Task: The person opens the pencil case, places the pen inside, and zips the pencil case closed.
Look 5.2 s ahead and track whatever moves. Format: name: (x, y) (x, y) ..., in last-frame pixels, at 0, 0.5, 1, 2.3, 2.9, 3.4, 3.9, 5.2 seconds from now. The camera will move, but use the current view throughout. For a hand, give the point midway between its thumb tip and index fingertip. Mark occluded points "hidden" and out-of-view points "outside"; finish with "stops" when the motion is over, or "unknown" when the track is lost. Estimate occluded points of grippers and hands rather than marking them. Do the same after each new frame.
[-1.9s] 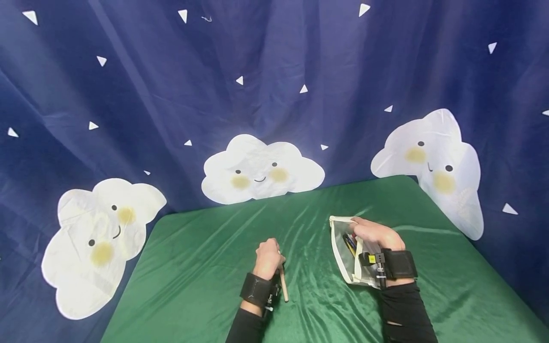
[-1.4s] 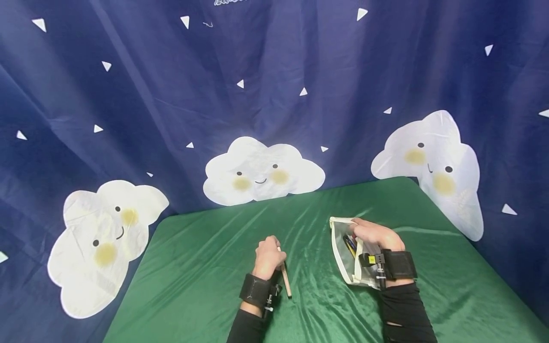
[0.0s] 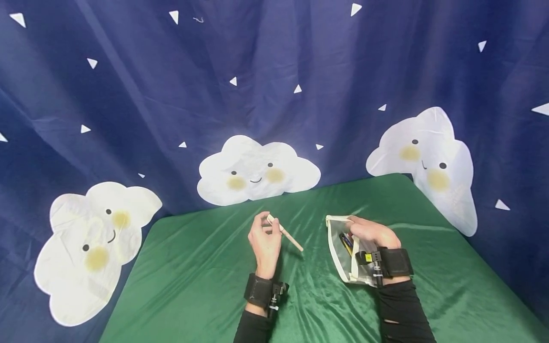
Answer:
beige pen: (287, 235) (292, 229) (298, 227) (319, 228) (330, 227) (335, 227) (340, 229) (347, 235)
left hand: (273, 216) (277, 214) (282, 215) (300, 218) (310, 219) (315, 219) (321, 221) (336, 228)

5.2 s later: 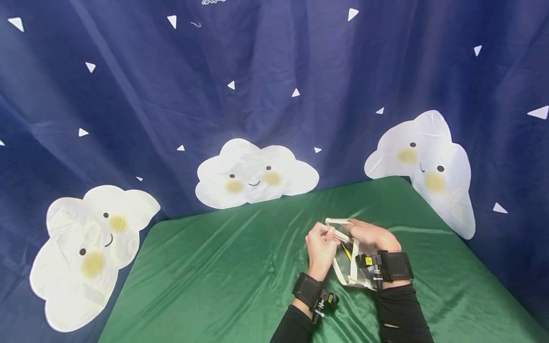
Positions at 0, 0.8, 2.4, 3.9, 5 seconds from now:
left hand: (334, 231) (348, 236) (354, 246) (357, 253) (344, 242)

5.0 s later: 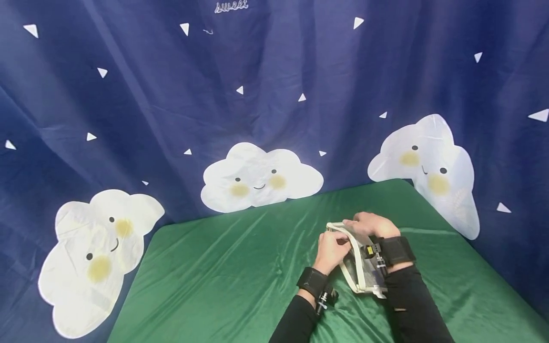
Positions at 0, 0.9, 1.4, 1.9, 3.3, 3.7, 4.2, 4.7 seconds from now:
left hand: (352, 243) (326, 232) (326, 235) (321, 236) (338, 261) (341, 267) (347, 280) (354, 292)
right hand: (349, 221) (325, 227) (328, 233) stops

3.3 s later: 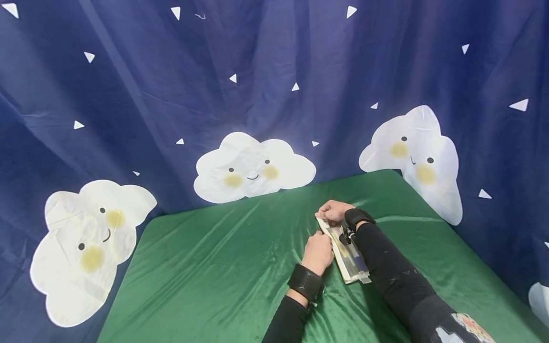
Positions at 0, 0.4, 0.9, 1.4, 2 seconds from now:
left hand: (330, 249) (332, 254) (339, 266) (345, 277) unknown

